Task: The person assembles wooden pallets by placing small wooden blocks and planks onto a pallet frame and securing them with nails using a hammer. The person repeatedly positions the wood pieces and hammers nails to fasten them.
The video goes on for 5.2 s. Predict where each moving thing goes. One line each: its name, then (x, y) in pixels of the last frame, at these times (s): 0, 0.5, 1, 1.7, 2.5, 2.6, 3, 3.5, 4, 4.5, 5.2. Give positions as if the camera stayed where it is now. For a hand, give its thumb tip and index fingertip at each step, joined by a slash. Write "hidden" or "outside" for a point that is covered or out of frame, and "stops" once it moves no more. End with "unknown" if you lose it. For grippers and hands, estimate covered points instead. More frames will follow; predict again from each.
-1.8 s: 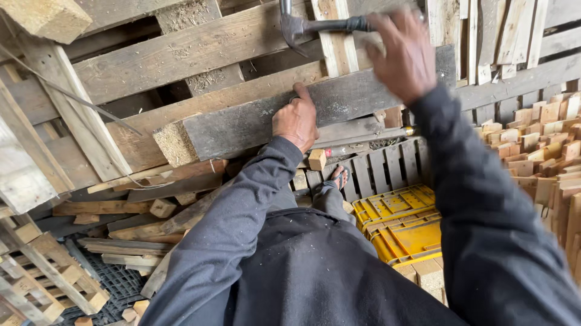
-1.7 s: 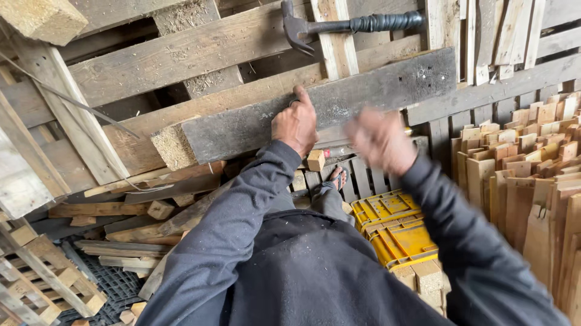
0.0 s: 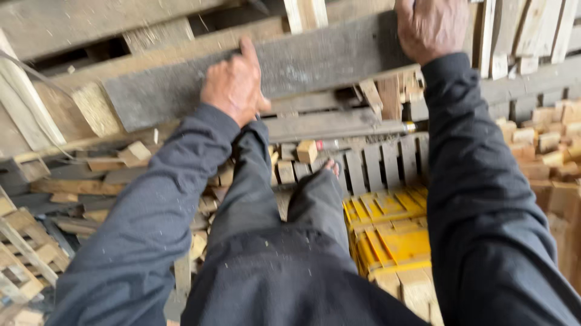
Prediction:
claw hammer with black taped handle: (260, 5) (260, 5) outside (354, 116) (331, 127) (318, 130) (314, 125) (310, 122) (318, 125) (319, 114) (323, 137)
dark gray wooden plank: (281, 68) (261, 73) (274, 75) stops
bunch of nails: hidden (209, 60) (219, 97) (247, 85) (266, 67) (267, 65) (237, 55) (236, 50) (234, 45) (235, 81) (251, 78)
left hand: (269, 109)/(239, 38) (233, 62)/(217, 41) (212, 80)/(222, 77) (266, 82)/(267, 83) (297, 77)/(295, 70) (299, 77)/(297, 72) (244, 36)/(246, 46) (242, 38)/(241, 40) (242, 36)/(245, 33) (224, 54)/(232, 58) (280, 80)/(275, 69)
right hand: (417, 7)/(412, 8) outside outside (341, 163)/(341, 171) (323, 179)/(329, 184) (324, 175)/(330, 184) (317, 157)/(319, 167) (318, 149)/(322, 162) (329, 162)/(332, 169) (321, 151)/(326, 165) (320, 178)/(323, 188)

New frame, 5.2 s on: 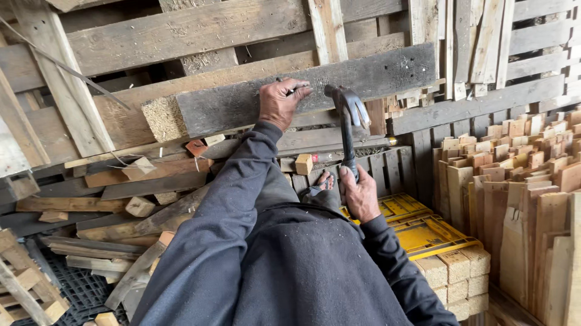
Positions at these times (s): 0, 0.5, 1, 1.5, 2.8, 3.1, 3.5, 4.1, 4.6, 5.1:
claw hammer with black taped handle: (347, 136) (409, 152) (463, 181) (491, 172) (248, 2) outside stops
chipboard block: (164, 119) (164, 119) (164, 119) (164, 119) (164, 119) (164, 101) (182, 87) stops
bunch of nails: (289, 91) (291, 85) (267, 65) (261, 64) hidden hidden hidden hidden hidden hidden
left hand: (312, 92)/(308, 84) (316, 98)/(311, 93) (273, 54)/(272, 47) (268, 53)/(263, 48) (127, 115)/(133, 110) (151, 115)/(137, 104) (170, 102)/(174, 97) (178, 100)/(181, 98) (182, 104)/(195, 108) (187, 110)/(189, 107)
right hand: (342, 170)/(343, 179) (357, 182)/(355, 178) (378, 198)/(372, 168) (380, 150)/(374, 146) (277, 29)/(287, 8) (244, 156)/(230, 132) (213, 116)/(206, 81) (218, 116)/(200, 84) (242, 109)/(234, 101) (239, 110)/(225, 95)

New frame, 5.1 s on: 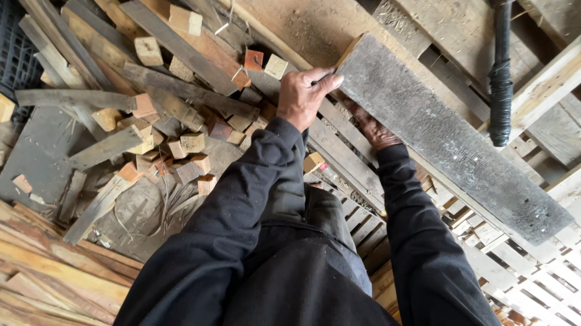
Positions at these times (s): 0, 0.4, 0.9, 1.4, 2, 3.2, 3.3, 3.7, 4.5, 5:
claw hammer with black taped handle: (502, 62) (502, 62) (502, 62) (502, 62) (502, 62) (528, 39) (559, 41) (428, 162) (424, 147) (405, 170)
bunch of nails: hidden hidden hidden hidden (296, 104) (335, 54) (348, 63) (350, 83) (358, 66) hidden
left hand: (338, 76)/(334, 72) (340, 77)/(335, 70) (331, 91)/(367, 21) (324, 93)/(363, 31) (295, 85)/(300, 81) (357, 58)/(359, 45) (373, 64)/(371, 67) (373, 83)/(374, 76) (376, 92)/(376, 84) (359, 65)/(348, 58)
right hand: (350, 110)/(355, 88) (350, 105)/(355, 88) (354, 102)/(357, 85) (349, 113)/(355, 92) (350, 175)/(360, 139) (503, 101)/(522, 93) (516, 109)/(531, 102) (385, 209)/(393, 201) (403, 192)/(397, 197) (384, 206)/(379, 216)

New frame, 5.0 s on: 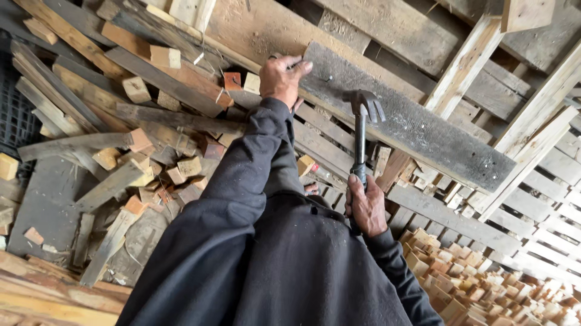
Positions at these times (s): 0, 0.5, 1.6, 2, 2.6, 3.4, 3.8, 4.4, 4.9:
claw hammer with black taped handle: (360, 141) (356, 134) (395, 97) (354, 122) (362, 120) (353, 99) (441, 91) (361, 94) (347, 101)
left hand: (309, 65)/(300, 61) (309, 62)/(301, 57) (277, 13)/(275, 12) (279, 12)/(270, 17) (288, 42)/(286, 50) (324, 61)/(316, 64) (278, 27)/(275, 30) (276, 35)/(276, 38) (279, 35)/(281, 41)
right hand: (352, 176)/(352, 187) (348, 169)/(351, 182) (396, 141)/(386, 153) (358, 149)/(360, 153) (357, 164)/(357, 169) (357, 147)/(358, 146) (381, 139)/(380, 133) (372, 133)/(371, 144) (354, 148)/(359, 154)

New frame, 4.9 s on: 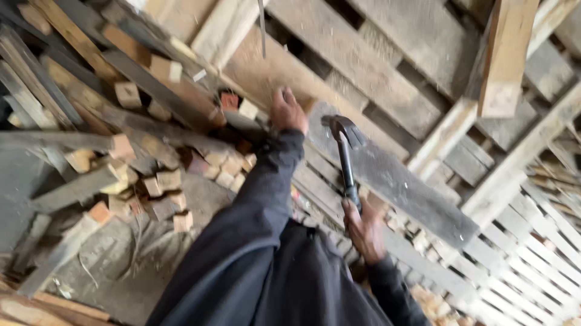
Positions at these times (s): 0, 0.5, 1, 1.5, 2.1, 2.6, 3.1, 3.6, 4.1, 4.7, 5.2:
claw hammer with black taped handle: (345, 163) (382, 98) (417, 73) (417, 73) (417, 73) (417, 73) hidden hidden hidden hidden hidden
dark gray wooden plank: (389, 175) (389, 175) (392, 187) (365, 162) (372, 141) (371, 76) (163, 266) outside outside outside outside
chipboard block: (310, 106) (310, 106) (329, 122) hidden hidden (299, 70) (114, 299) outside outside outside outside
left hand: (288, 86)/(289, 89) (301, 97)/(296, 107) (332, 132)/(332, 141) (353, 151)/(344, 169) (331, 141)/(334, 148) (321, 155)/(329, 157) (199, 291)/(220, 254) outside outside outside outside
right hand: (343, 199)/(345, 203) (369, 153)/(377, 155) (427, 151)/(429, 152) (412, 179)/(412, 181) (395, 152)/(396, 150) (370, 125)/(380, 130) (198, 249)/(211, 228) outside/(151, 315) outside/(137, 325) outside outside

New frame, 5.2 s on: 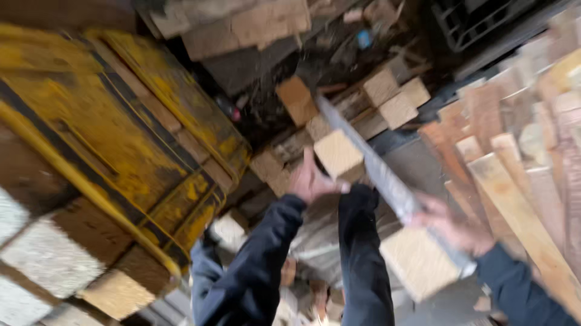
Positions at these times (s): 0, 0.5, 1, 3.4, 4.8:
dark gray wooden plank: (386, 181) (325, 76) (308, 92) (300, 76) (294, 74)
chipboard block: (297, 100) (256, 124) (243, 134) (240, 130) (236, 128)
left hand: (350, 182)/(313, 139) (312, 88)/(306, 108) (291, 104)/(268, 107) (293, 106)/(261, 85) (288, 102)/(258, 83)
right hand: (401, 215)/(390, 185) (317, 98)/(320, 65) (312, 84)/(319, 46) unknown

